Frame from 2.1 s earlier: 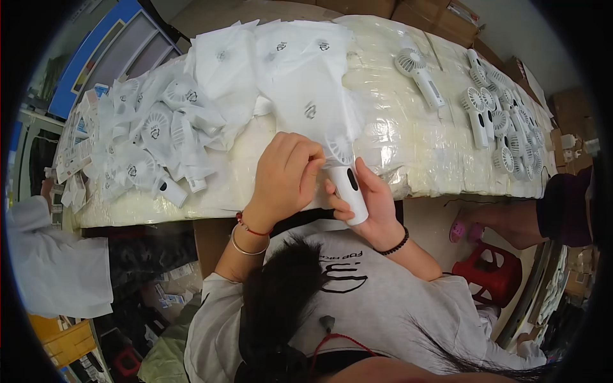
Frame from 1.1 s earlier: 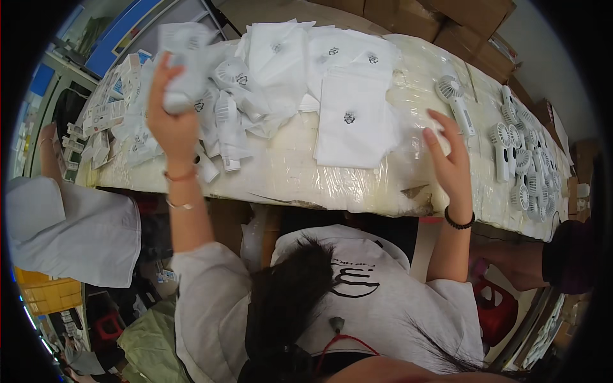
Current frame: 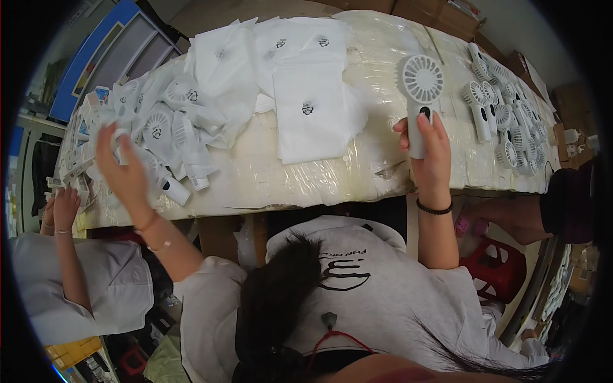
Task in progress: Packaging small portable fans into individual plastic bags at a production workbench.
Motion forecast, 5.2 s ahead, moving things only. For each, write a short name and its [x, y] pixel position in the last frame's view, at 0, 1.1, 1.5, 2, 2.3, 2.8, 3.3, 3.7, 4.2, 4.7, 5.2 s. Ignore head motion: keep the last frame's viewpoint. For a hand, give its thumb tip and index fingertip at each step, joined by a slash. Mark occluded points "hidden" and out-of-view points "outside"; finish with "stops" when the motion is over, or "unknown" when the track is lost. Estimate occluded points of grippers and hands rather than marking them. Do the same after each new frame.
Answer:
white handheld fan: [420, 101] [354, 180] [341, 172] [336, 170] [343, 144] [92, 198] [124, 202] [129, 206] hidden hidden hidden
translucent plastic bag: [310, 113] [339, 135] [324, 135] [318, 139] [342, 137] [93, 193] [120, 197] [125, 202] hidden hidden hidden
white handheld fan: [478, 109] [478, 109] [478, 109] [478, 109] [478, 109] [478, 109] [479, 111] [409, 123] [402, 124] [367, 196] [362, 178]
translucent plastic bag: hidden hidden hidden hidden [308, 118] [308, 118] [308, 118] [308, 118] [324, 112] [330, 121] [337, 144]
left hand: [129, 137]/[122, 122] [327, 151]/[325, 146] [303, 166]/[304, 160] [323, 176]/[327, 171] [345, 205]/[353, 190] [103, 207]/[96, 211] [138, 204]/[126, 201] [316, 165]/[319, 155] [325, 147]/[325, 142] [340, 156]/[340, 156] [349, 191]/[352, 191]
right hand: [419, 119]/[409, 114] [370, 177]/[344, 148] [354, 176]/[339, 152] [344, 180]/[353, 143] [351, 153]/[337, 136] [470, 122]/[483, 110] [473, 124]/[486, 118] [413, 150]/[403, 125] [397, 146]/[402, 116] [392, 207]/[358, 164] [376, 176]/[357, 163]

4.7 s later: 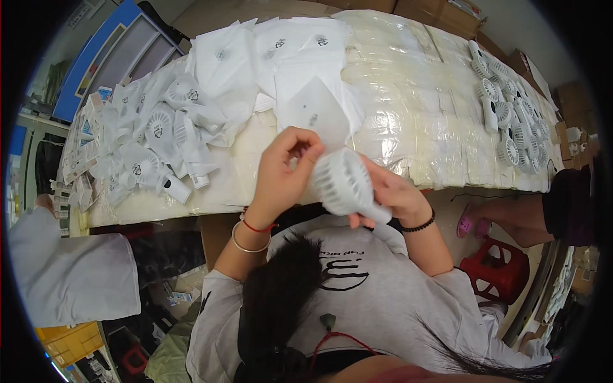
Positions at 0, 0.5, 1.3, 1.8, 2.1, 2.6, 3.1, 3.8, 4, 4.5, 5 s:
white handheld fan: [351, 190] [348, 173] [172, 171] [138, 182] [135, 193] [135, 193] [135, 193] [135, 193] hidden hidden hidden
translucent plastic bag: [314, 117] [321, 140] [166, 160] [133, 177] [130, 190] [130, 190] [130, 190] [130, 190] hidden hidden hidden
white handheld fan: hidden hidden hidden [444, 82] [443, 70] [406, 101] [401, 101] [344, 173] [347, 169] [366, 166] [340, 223]
translucent plastic bag: hidden hidden [301, 115] [301, 115] [301, 115] [308, 112] [315, 109] [325, 126] [317, 119] [315, 123] [350, 151]
left hand: [319, 149]/[319, 150] [329, 184]/[331, 183] [185, 185]/[167, 171] [146, 193]/[130, 193] [260, 159]/[261, 141] [309, 152]/[309, 145] [313, 136]/[312, 134] [303, 168]/[304, 167] [307, 174]/[308, 171] [312, 170]/[312, 165] [331, 173]/[332, 169]
right hand: [371, 197]/[337, 157] [356, 168]/[340, 156] [350, 183]/[325, 157] [477, 116]/[487, 104] [435, 72]/[453, 75] [407, 114]/[408, 100] [400, 119]/[408, 101] [354, 180]/[343, 149] [358, 173]/[351, 141] [375, 172]/[370, 129] [360, 225]/[340, 188]

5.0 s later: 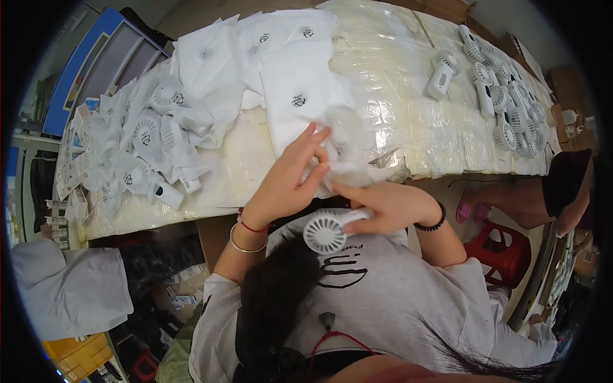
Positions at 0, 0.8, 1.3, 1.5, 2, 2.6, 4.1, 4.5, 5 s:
white handheld fan: [336, 228] [373, 179] [339, 155] [297, 158] [98, 234] [120, 210] [120, 210] hidden hidden
translucent plastic bag: [343, 146] [366, 127] [313, 124] [294, 138] [97, 229] [114, 208] [114, 208] hidden hidden
white handheld fan: [443, 75] [443, 75] [443, 75] [443, 75] [420, 79] [361, 109] [339, 158] [374, 187] [350, 160]
translucent plastic bag: hidden hidden hidden hidden [285, 106] [285, 106] [307, 130] [322, 132] [341, 105]
left hand: [322, 172]/[324, 167] [345, 182]/[345, 179] [357, 193]/[359, 189] [322, 190]/[303, 162] [112, 237]/[101, 234] [239, 168]/[242, 154] [289, 157]/[290, 152] [301, 155]/[302, 147] [305, 159]/[308, 154]
right hand: [359, 227]/[335, 187] [377, 187]/[378, 152] [355, 166]/[369, 118] [310, 220]/[312, 149] [404, 65]/[442, 64] [355, 133]/[349, 110] [353, 169]/[331, 130] [393, 183]/[352, 131] [362, 156]/[348, 127]

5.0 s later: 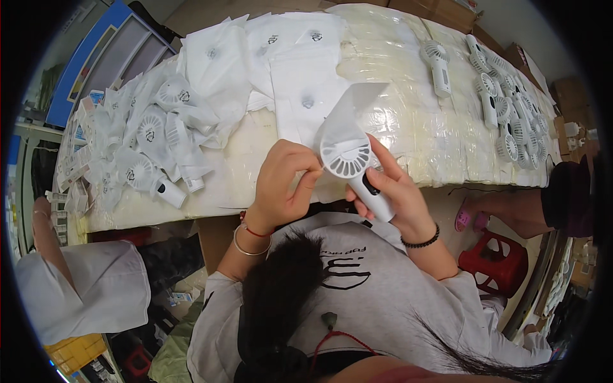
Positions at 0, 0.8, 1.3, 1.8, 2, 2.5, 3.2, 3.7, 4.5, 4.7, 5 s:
white handheld fan: [356, 174] [172, 193] [109, 207] [123, 208] [123, 208] [123, 208] [123, 208] hidden hidden hidden hidden
translucent plastic bag: [350, 120] [183, 161] [106, 202] [117, 205] [117, 205] [117, 205] [117, 205] hidden hidden hidden hidden
white handheld fan: [438, 67] [438, 67] [435, 65] [433, 98] [403, 120] [399, 117] [384, 210] [373, 188] [387, 208] [361, 197] [388, 208]
translucent plastic bag: hidden [327, 137] [327, 137] [327, 137] [327, 137] [338, 133] [321, 138] [315, 141] [322, 139] [324, 140] [322, 144]
left hand: [315, 172]/[318, 168] [178, 186]/[193, 155] [127, 199]/[126, 204] [125, 201]/[112, 207] [271, 177]/[272, 168] [342, 179]/[343, 170] [317, 166]/[319, 164] [306, 162]/[308, 156] [335, 179]/[334, 175] stops
right hand: [368, 172]/[356, 142] [340, 152]/[339, 120] [423, 74]/[444, 68] [429, 124]/[419, 109] [403, 150]/[398, 131] [403, 141]/[400, 123] [402, 218]/[364, 166] [383, 199]/[368, 163] [399, 215]/[382, 181] [379, 208]/[360, 175] [396, 218]/[382, 189]

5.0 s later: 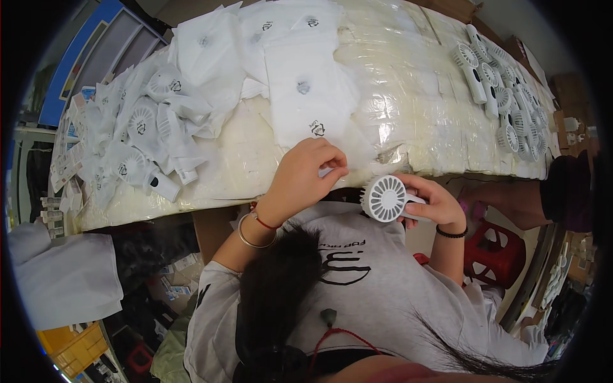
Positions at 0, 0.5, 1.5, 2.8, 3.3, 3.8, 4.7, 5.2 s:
white handheld fan: [394, 199] [401, 204] [372, 158] [105, 210] hidden hidden hidden hidden
translucent plastic bag: [320, 130] [328, 133] [332, 103] [100, 201] hidden hidden hidden hidden
white handheld fan: [470, 72] [470, 72] [470, 72] [469, 57] [446, 71] [416, 86] [354, 195] [358, 156]
translucent plastic bag: hidden hidden hidden [279, 97] [279, 97] [330, 94] [312, 120] [339, 108]
left hand: [340, 169]/[337, 166] [348, 174]/[344, 172] [339, 163]/[348, 156] [121, 210]/[110, 209] [275, 162]/[279, 152] [329, 145]/[325, 140] [314, 158]/[316, 156] [322, 168]/[330, 162]
right hand: [405, 211]/[389, 178] [413, 216]/[399, 184] [384, 165]/[371, 140] [464, 67]/[468, 55] [442, 104]/[439, 87] [425, 105]/[418, 85] [390, 178]/[351, 145] [375, 162]/[358, 140]

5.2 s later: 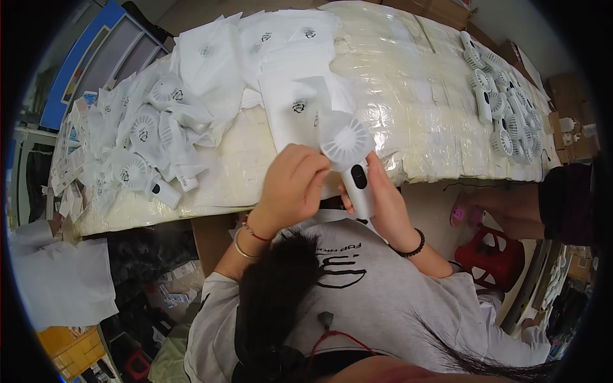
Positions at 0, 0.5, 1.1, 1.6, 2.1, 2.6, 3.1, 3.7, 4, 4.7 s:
white handheld fan: [351, 163] [345, 142] [98, 202] [115, 210] [115, 210] [115, 210] hidden hidden hidden hidden
translucent plastic bag: [333, 120] [333, 124] [91, 198] [110, 208] [110, 208] [110, 208] hidden hidden hidden hidden
white handheld fan: [482, 95] [482, 95] [490, 97] [434, 90] [380, 106] [386, 126] [369, 164] [350, 153] [336, 159] [340, 157]
translucent plastic bag: hidden hidden [264, 131] [264, 131] [288, 110] [304, 120] [294, 133] [300, 98] [298, 106] [292, 105]
left hand: [319, 173]/[326, 168] [357, 199]/[368, 190] [116, 216]/[101, 209] [155, 198]/[138, 186] [299, 150]/[298, 147] [299, 138]/[299, 134] [299, 148]/[301, 141] [314, 169]/[321, 165] [300, 158]/[299, 147] [304, 156]/[299, 147]
right hand: [366, 167]/[351, 148] [375, 145]/[366, 118] [481, 96]/[494, 96] [424, 119]/[431, 102] [371, 126]/[377, 107] [392, 150]/[387, 112] [380, 191]/[364, 133] [361, 154]/[347, 132] [363, 150]/[330, 143] [363, 154]/[334, 136]

